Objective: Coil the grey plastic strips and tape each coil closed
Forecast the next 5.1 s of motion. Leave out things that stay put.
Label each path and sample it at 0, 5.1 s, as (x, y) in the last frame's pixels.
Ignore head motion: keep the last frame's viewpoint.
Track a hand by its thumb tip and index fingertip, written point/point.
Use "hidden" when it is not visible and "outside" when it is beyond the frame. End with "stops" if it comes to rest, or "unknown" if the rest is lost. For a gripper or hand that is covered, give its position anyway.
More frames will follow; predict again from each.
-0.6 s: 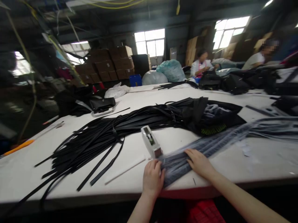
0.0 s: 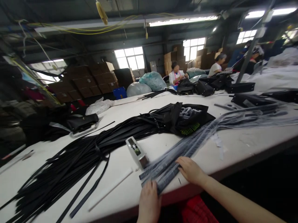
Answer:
grey plastic strip: (171, 174) (184, 177)
left hand: (157, 195)/(157, 187) (169, 160)/(185, 179)
right hand: (181, 168)/(175, 163) (194, 204)/(187, 200)

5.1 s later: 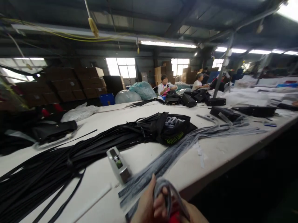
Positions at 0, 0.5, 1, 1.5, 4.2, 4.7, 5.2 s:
grey plastic strip: (167, 188) (159, 185) (166, 199) (163, 190) hidden hidden outside
left hand: (152, 171)/(167, 190) (167, 190)/(165, 195) (158, 185)/(169, 213) (150, 177)/(162, 183) unknown
right hand: (174, 218)/(169, 214) (175, 207)/(174, 219) (179, 194)/(176, 193) unknown

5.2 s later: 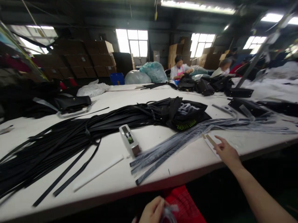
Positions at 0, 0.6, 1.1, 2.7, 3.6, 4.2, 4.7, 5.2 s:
grey plastic strip: (170, 213) outside outside (165, 221) outside (155, 218) (148, 207) (148, 211)
white paper strip: (212, 142) (175, 209) (173, 219) (168, 207) (165, 210) (156, 210) (147, 211) (148, 216)
left hand: (166, 196)/(167, 206) (160, 194)/(168, 207) (161, 196)/(169, 208) (170, 212)/(171, 214) (164, 212)/(161, 210) (163, 215)/(163, 202) (150, 219)/(148, 205) outside/(148, 209)
right hand: (215, 145)/(214, 140) (182, 219)/(182, 221) (182, 222)/outside (166, 188)/(168, 198) (166, 211)/(168, 215) (172, 213)/(156, 209) (147, 164)/(143, 161) (131, 143)/(133, 145)

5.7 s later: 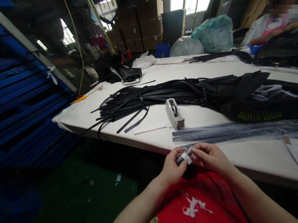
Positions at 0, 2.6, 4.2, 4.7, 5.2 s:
grey plastic strip: (185, 157) (208, 165) outside outside outside
white paper strip: (187, 158) (203, 168) hidden hidden hidden
left hand: (189, 162)/(185, 152) (214, 176)/(200, 154) unknown
right hand: (192, 150)/(194, 156) (196, 162)/(195, 163) outside (222, 148)/(220, 146) (217, 157)/(214, 157)

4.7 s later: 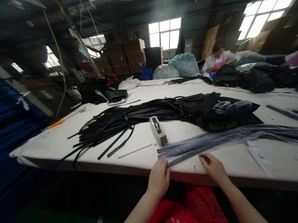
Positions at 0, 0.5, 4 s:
right hand: (200, 158)/(199, 157) (197, 169)/(196, 169) (250, 150)/(265, 142)

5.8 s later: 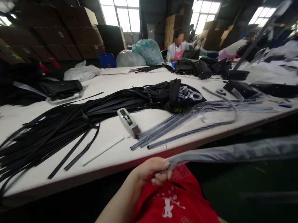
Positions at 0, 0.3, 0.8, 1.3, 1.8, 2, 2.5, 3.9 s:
grey plastic strip: (223, 154) (174, 161) (181, 156) (183, 151) (182, 155) (179, 156) (192, 151) (169, 152)
left hand: (168, 167)/(168, 181) (170, 162)/(173, 172) (177, 144)/(181, 141) (182, 145)/(190, 155) (179, 148)/(184, 168) (175, 142)/(183, 158) (178, 151)/(177, 168) (160, 140)/(171, 155)

